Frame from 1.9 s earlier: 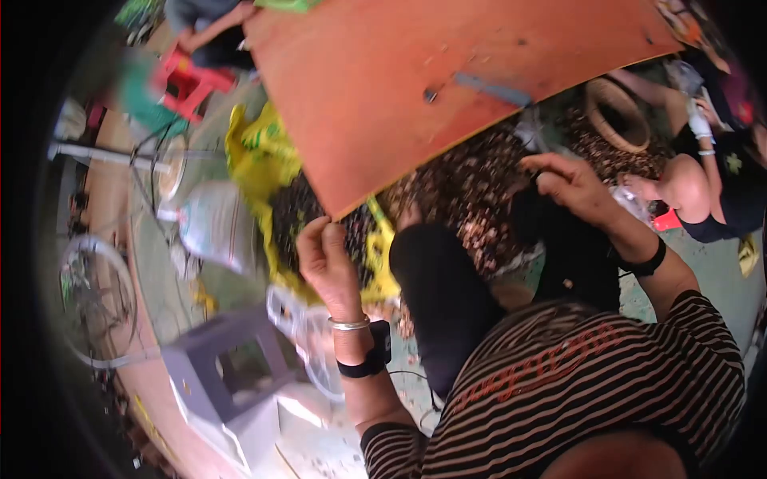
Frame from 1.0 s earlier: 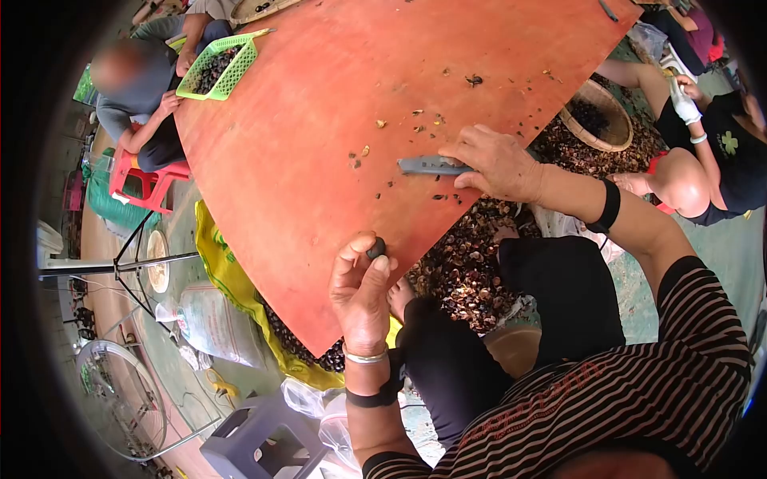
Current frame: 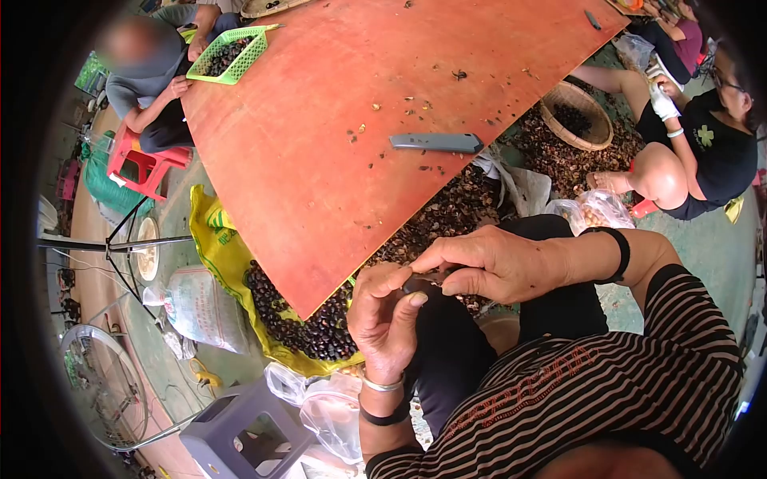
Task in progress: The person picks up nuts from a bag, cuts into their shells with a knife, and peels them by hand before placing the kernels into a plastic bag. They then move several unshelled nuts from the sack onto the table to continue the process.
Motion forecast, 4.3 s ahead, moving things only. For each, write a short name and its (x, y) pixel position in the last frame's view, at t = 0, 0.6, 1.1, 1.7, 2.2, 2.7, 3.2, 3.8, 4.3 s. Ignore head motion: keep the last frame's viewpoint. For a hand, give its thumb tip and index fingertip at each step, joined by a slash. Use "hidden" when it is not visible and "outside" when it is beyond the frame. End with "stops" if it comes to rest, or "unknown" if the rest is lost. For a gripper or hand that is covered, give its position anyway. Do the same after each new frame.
grey utility knife: (437, 143) (437, 143) (437, 143) (437, 143) (425, 141) (377, 239) (373, 240) (394, 158) (408, 149)
dark nut with yellow kernel: (407, 287) (407, 307) (434, 321) (422, 303) (347, 253) (340, 254) (337, 254) (333, 257) (399, 310)
small metal peeling blade: (429, 279) (433, 299) (455, 315) (447, 295) hidden hidden hidden hidden (416, 306)
left hand: (424, 293)/(407, 276) (426, 308)/(412, 291) (441, 332)/(424, 311) (428, 305)/(408, 282) (351, 258)/(343, 243) (350, 253)/(340, 241) (347, 253)/(337, 241) (342, 267)/(331, 251) (400, 313)/(383, 298)
right hand: (446, 292)/(418, 265) (450, 312)/(425, 291) (470, 332)/(437, 293) (463, 315)/(432, 285) (428, 155)/(421, 132) (387, 245)/(373, 233) (379, 246)/(362, 236) (397, 172)/(389, 157) (430, 321)/(389, 290)

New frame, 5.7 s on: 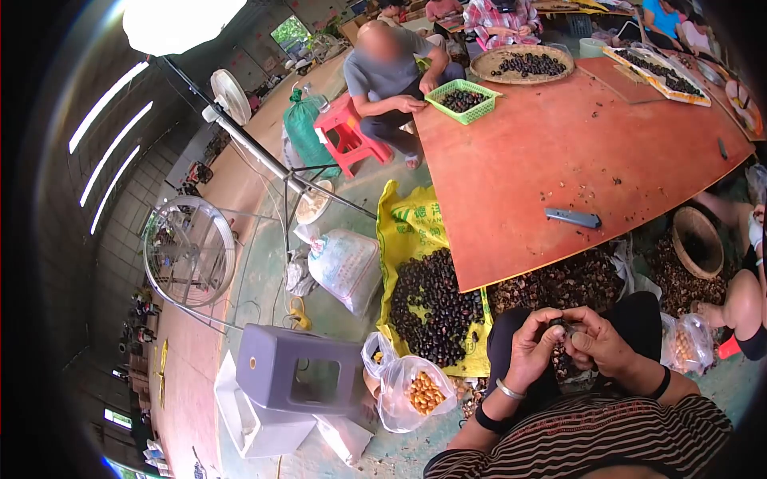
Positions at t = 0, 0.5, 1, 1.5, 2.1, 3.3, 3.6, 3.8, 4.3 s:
dark nut with yellow kernel: (556, 326) (539, 316) (535, 317) (527, 315) (533, 317) (549, 323) (565, 335) (549, 319) (553, 321)
small metal peeling blade: (568, 334) (559, 308) (546, 320) (537, 319) (542, 323) (560, 327) stops
left hand: (560, 329)/(560, 316) (538, 321)/(536, 308) (536, 321)/(530, 307) (531, 319)/(519, 308) (537, 318)/(528, 311) (551, 326)/(541, 318) (563, 338)/(558, 327) (543, 320)/(547, 312) (550, 324)/(549, 316)
right hand: (575, 335)/(562, 318) (565, 319)/(554, 299) (546, 330)/(534, 304) (537, 329)/(527, 305) (542, 329)/(533, 311) (562, 336)/(551, 316) (572, 315)/(565, 300) (572, 326)/(563, 309) (565, 331)/(554, 315)

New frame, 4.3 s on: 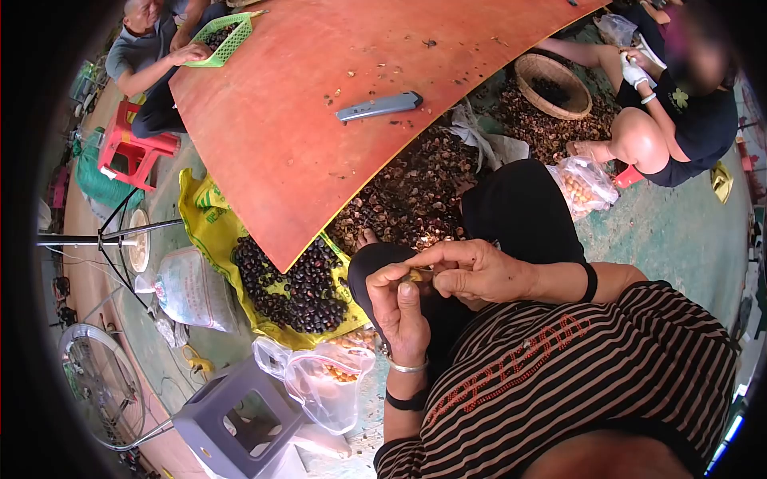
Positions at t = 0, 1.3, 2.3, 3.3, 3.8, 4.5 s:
left hand: (409, 287)/(402, 271) (422, 267)/(407, 248) (417, 273)/(404, 266) (422, 273)/(408, 263) (412, 284)/(402, 267) (426, 270)/(415, 262)
right hand: (437, 281)/(409, 264) (440, 283)/(420, 255) (433, 282)/(412, 261) (431, 276)/(409, 255) (446, 260)/(425, 239) (442, 264)/(418, 246)

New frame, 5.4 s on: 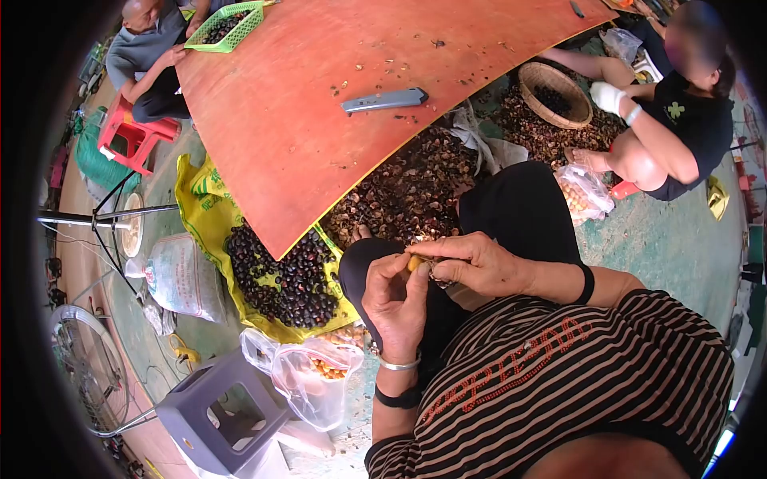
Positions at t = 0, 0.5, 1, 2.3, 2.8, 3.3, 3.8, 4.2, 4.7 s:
left hand: (421, 269)/(409, 259) (418, 269)/(404, 248) (405, 265)/(394, 253) (428, 266)/(412, 252) (414, 258)/(400, 243) (425, 262)/(411, 245) (422, 267)/(411, 250) (418, 266)/(398, 247) (415, 264)/(403, 251)
right hand: (437, 270)/(411, 247) (445, 270)/(424, 245) (443, 254)/(424, 235) (443, 265)/(415, 244) (446, 254)/(412, 226) (447, 267)/(414, 238) (441, 238)/(422, 218) (443, 276)/(414, 233) (434, 259)/(409, 239)

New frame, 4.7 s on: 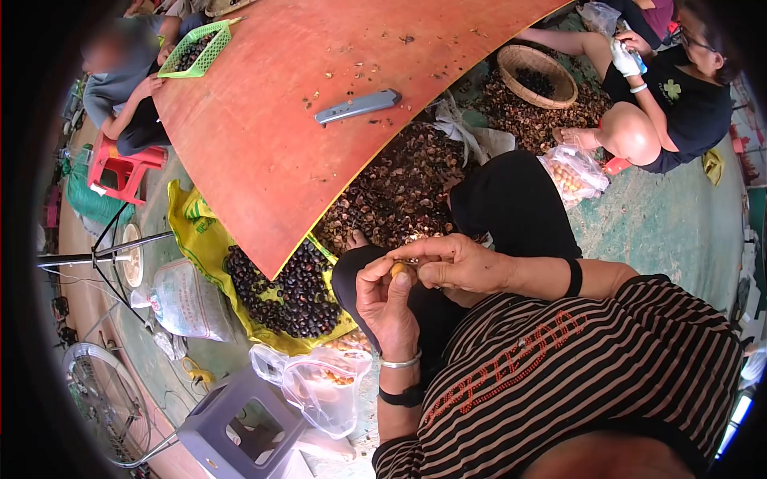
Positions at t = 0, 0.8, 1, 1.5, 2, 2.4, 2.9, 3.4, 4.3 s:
dark nut with yellow kernel: (400, 271) (397, 270) (396, 270) (330, 318) hidden hidden hidden hidden hidden
handful of dark unshelled nuts: hidden hidden hidden hidden hidden hidden hidden (326, 293) (300, 320)
left hand: (401, 275)/(388, 262) (405, 274)/(391, 259) (399, 273)/(390, 259) (313, 328)/(311, 316) (318, 373)/(313, 361) (347, 394)/(330, 358) (313, 308)/(302, 323) (331, 278)/(321, 278) (294, 329)/(290, 320)
right hand: (420, 267)/(394, 249) (425, 286)/(394, 249) (422, 282)/(391, 256) (426, 242)/(408, 230) (418, 221)/(404, 209) (413, 183)/(407, 172) (434, 178)/(429, 169) (430, 185)/(425, 178) (413, 197)/(406, 186)

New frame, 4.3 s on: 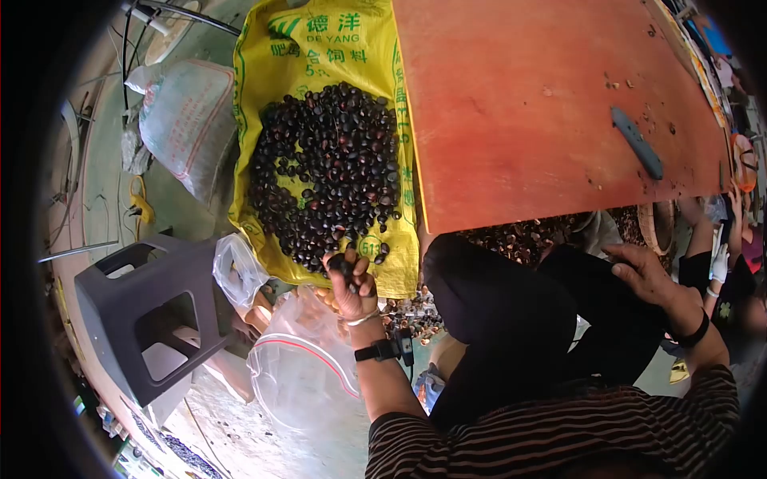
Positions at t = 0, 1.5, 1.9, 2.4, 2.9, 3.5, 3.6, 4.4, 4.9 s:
handful of dark unshelled nuts: (344, 266) (585, 100) (570, 101) (550, 102) (538, 104) stops
left hand: (328, 274)/(327, 255) (595, 142)/(567, 46) (577, 155)/(552, 39) (295, 204)/(281, 186) (386, 259)/(368, 256) (365, 234)/(341, 241) (366, 227)/(340, 236) (361, 218)/(353, 220) (380, 248)/(359, 232)
right hand: (615, 270)/(608, 248) (605, 126)/(610, 82) (574, 119)/(576, 63) (553, 122)/(564, 63) (554, 106)/(554, 63) (560, 99)/(553, 63) (560, 97)/(551, 63) (561, 96)/(552, 66) (559, 100)/(561, 69)

